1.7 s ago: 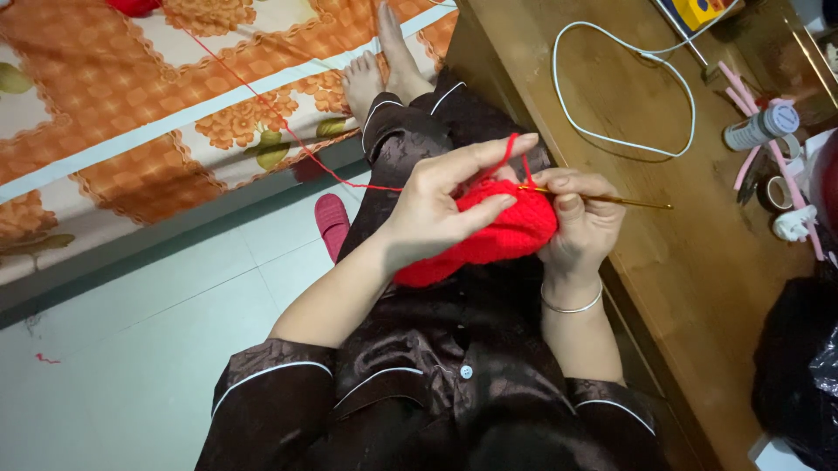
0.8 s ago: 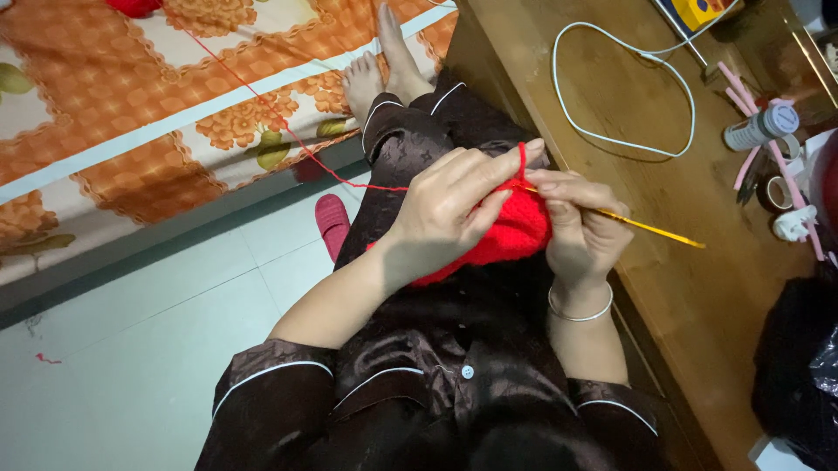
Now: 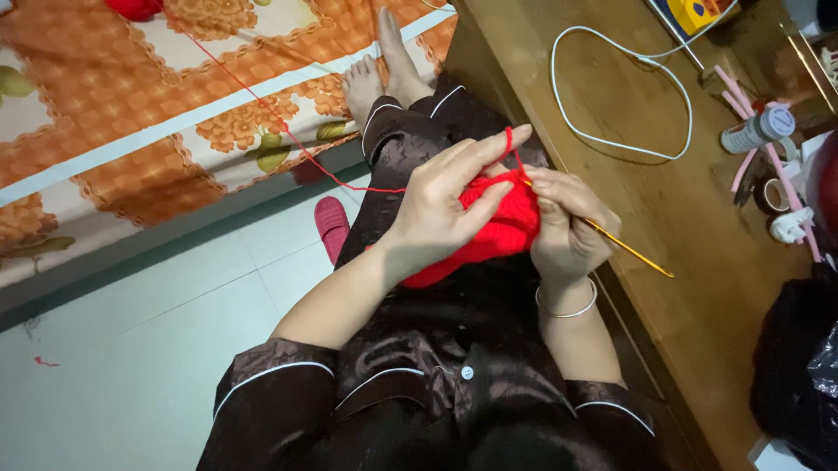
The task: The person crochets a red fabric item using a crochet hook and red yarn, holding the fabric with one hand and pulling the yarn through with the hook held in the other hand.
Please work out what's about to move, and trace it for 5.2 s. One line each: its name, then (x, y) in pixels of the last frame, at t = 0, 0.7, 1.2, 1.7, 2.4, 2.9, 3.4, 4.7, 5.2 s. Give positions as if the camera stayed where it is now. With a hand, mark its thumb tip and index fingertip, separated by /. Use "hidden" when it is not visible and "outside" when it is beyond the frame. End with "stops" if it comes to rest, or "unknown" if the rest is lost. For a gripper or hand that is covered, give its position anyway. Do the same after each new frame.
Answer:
gold crochet hook: (597, 228) (564, 238) (547, 235) (549, 221) (579, 248) (577, 246) (582, 240) (566, 248) (588, 227)
left hand: (517, 184)/(524, 133) (517, 175)/(527, 129) (512, 167)/(506, 106) (515, 182)/(513, 126) (513, 185)/(519, 125) (503, 183)/(515, 134) (504, 179)/(517, 138) (502, 178)/(507, 127) (500, 179)/(512, 139)
right hand: (537, 196)/(534, 190) (520, 191)/(518, 183) (522, 197)/(519, 176) (523, 208)/(522, 193) (554, 243)/(540, 218) (555, 238)/(540, 213) (561, 232)/(544, 213) (538, 237)/(530, 215) (574, 219)/(554, 210)

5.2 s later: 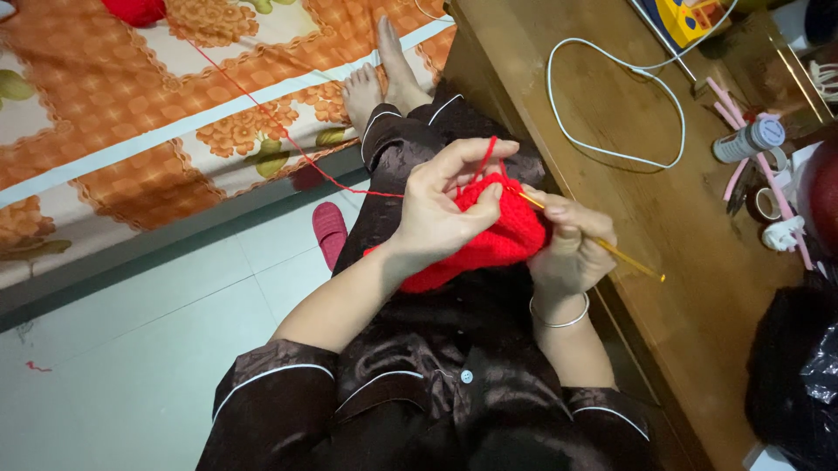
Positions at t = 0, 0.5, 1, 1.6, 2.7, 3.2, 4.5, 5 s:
gold crochet hook: (585, 233) (588, 219) (578, 225) (559, 177) (605, 209) (609, 193) (630, 207) (623, 210)
left hand: (498, 185)/(511, 146) (519, 197)/(529, 156) (525, 195)/(536, 151) (510, 179)/(510, 137) (509, 194)/(509, 117) (506, 206)/(522, 133) (526, 202)/(539, 143) (523, 197)/(531, 140)
right hand: (572, 225)/(552, 216) (576, 211)/(562, 198) (549, 207)/(550, 197) (564, 176)/(567, 157) (585, 200)/(577, 195) (612, 190)/(596, 181) (612, 198)/(605, 182) (599, 201)/(594, 185)

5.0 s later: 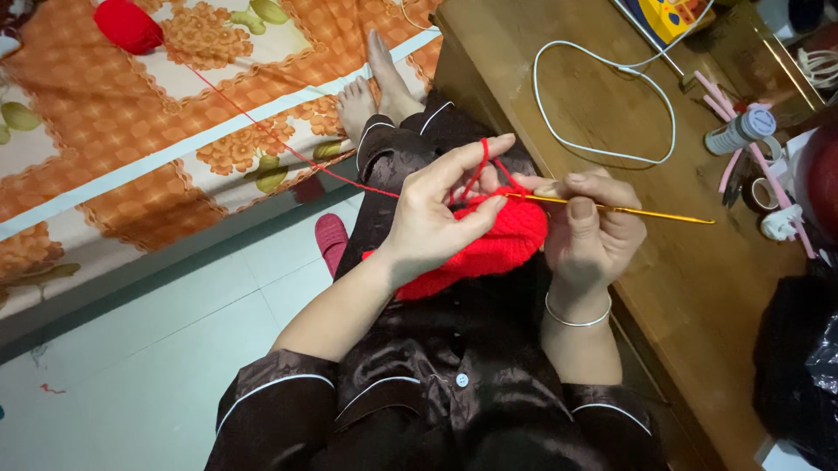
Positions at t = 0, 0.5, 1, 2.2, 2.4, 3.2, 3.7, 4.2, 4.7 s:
gold crochet hook: (605, 207) (585, 234) (536, 233) (571, 193) (556, 169) (543, 163) (559, 173) (562, 173) (572, 183)
left hand: (507, 199)/(509, 142) (501, 195)/(503, 142) (510, 198)/(503, 129) (509, 192)/(521, 176) (503, 192)/(516, 180) (498, 185)/(505, 158) (502, 194)/(506, 164) (494, 189)/(483, 134) (504, 206)/(506, 172)
right hand: (581, 199)/(576, 183) (542, 206)/(541, 201) (507, 204)/(507, 209) (558, 189)/(553, 172) (557, 169)/(556, 146) (553, 164)/(547, 143) (555, 169)/(549, 149) (564, 171)/(556, 152) (566, 180)/(561, 163)

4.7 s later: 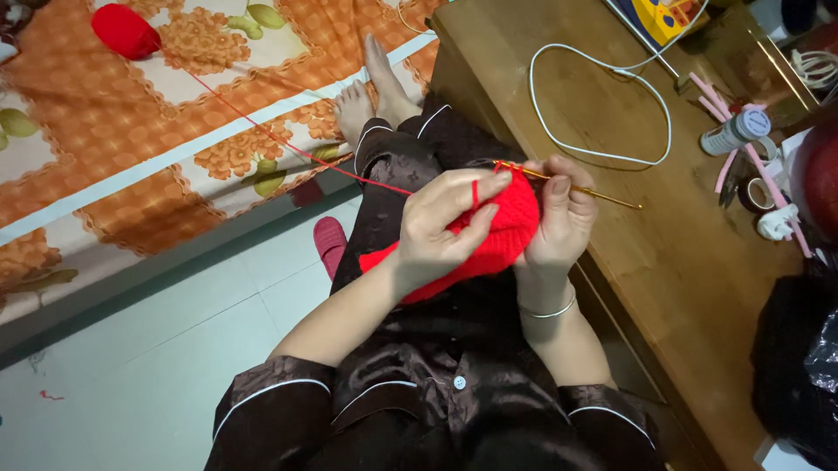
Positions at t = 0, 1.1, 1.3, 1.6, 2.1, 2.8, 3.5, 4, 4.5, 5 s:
red crocheted fabric piece: (487, 241) (484, 243) (484, 243) (483, 247) (477, 250) (482, 244) (476, 240) (478, 226) (471, 232) (470, 243)
gold crochet hook: (568, 184) (584, 192) (575, 190) (570, 190) (569, 194) (572, 198) (560, 223) (553, 182) (560, 194) (578, 213)
left hand: (501, 208)/(502, 175) (498, 201)/(471, 122) (500, 206)/(469, 121) (507, 208)/(478, 122) (485, 198)/(477, 159) (500, 208)/(496, 159) (499, 196)/(493, 140) (495, 191)/(483, 142) (489, 185)/(467, 127) (488, 195)/(479, 139)
right hand: (562, 182)/(557, 165) (575, 188)/(564, 178) (567, 188)/(556, 177) (550, 190)/(541, 180) (548, 190)/(539, 185) (553, 191)/(549, 182) (515, 201)/(533, 202) (532, 166)/(540, 162) (534, 186)/(537, 179) (552, 204)/(546, 195)

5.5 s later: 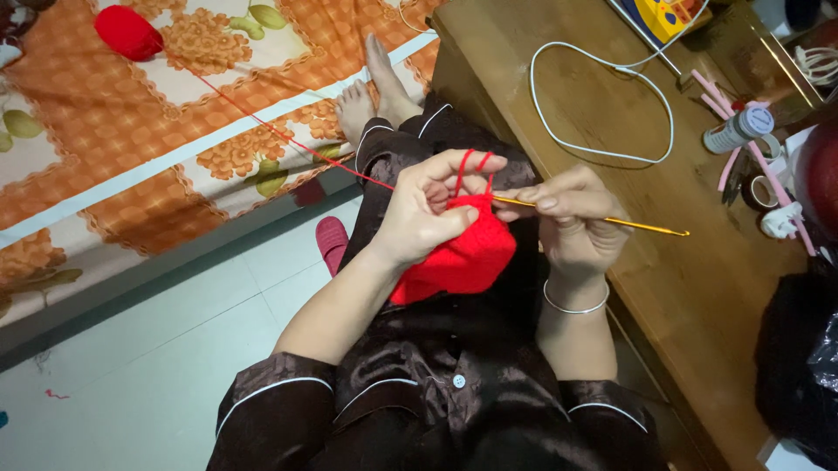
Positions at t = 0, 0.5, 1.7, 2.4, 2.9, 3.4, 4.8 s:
red crocheted fabric piece: (461, 255) (457, 259) (484, 244) (489, 244) (488, 245) (491, 247) (501, 246)
gold crochet hook: (587, 216) (591, 208) (584, 204) (583, 182) (578, 187) (581, 191) (571, 180)
left hand: (482, 209)/(492, 158) (476, 219)/(505, 172) (516, 203)/(516, 161) (505, 202)/(512, 168) (503, 207)/(506, 157) (502, 205)/(507, 169) (525, 230)/(499, 146)
right hand: (559, 207)/(547, 210) (576, 207)/(557, 205) (564, 198)/(554, 185) (581, 180)/(567, 167) (577, 182)/(560, 176) (582, 190)/(565, 183) (586, 184)/(571, 170)

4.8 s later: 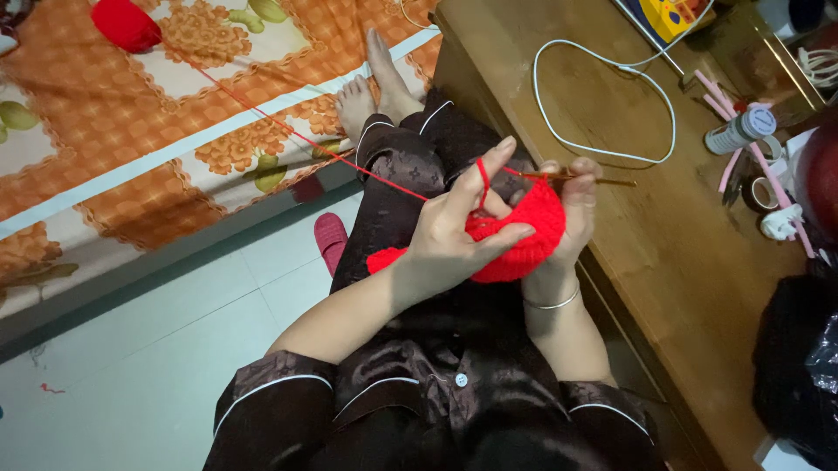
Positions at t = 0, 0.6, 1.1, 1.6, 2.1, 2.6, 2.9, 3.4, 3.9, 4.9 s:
red crocheted fabric piece: (505, 243) (496, 249) (489, 247) (492, 253) (488, 254) (503, 247) (527, 215) (501, 295) (484, 234) (469, 258)
gold crochet hook: (576, 178) (586, 196) (578, 204) (582, 214) (576, 216) (599, 213) (619, 199) (619, 280) (589, 213) (587, 255)
left hand: (530, 228)/(506, 143) (510, 217)/(508, 180) (522, 206)/(504, 150) (516, 210)/(511, 159) (518, 216)/(502, 136) (525, 192)/(521, 120) (568, 226)/(534, 106) (550, 263)/(597, 167) (517, 183)/(519, 91) (526, 218)/(559, 125)
right hand: (591, 183)/(576, 168) (588, 195)/(572, 186) (572, 197)/(560, 185) (560, 203)/(553, 192) (560, 209)/(554, 195) (585, 208)/(576, 190) (603, 199)/(594, 176) (601, 277)/(600, 264) (576, 211)/(557, 186) (554, 239)/(558, 231)

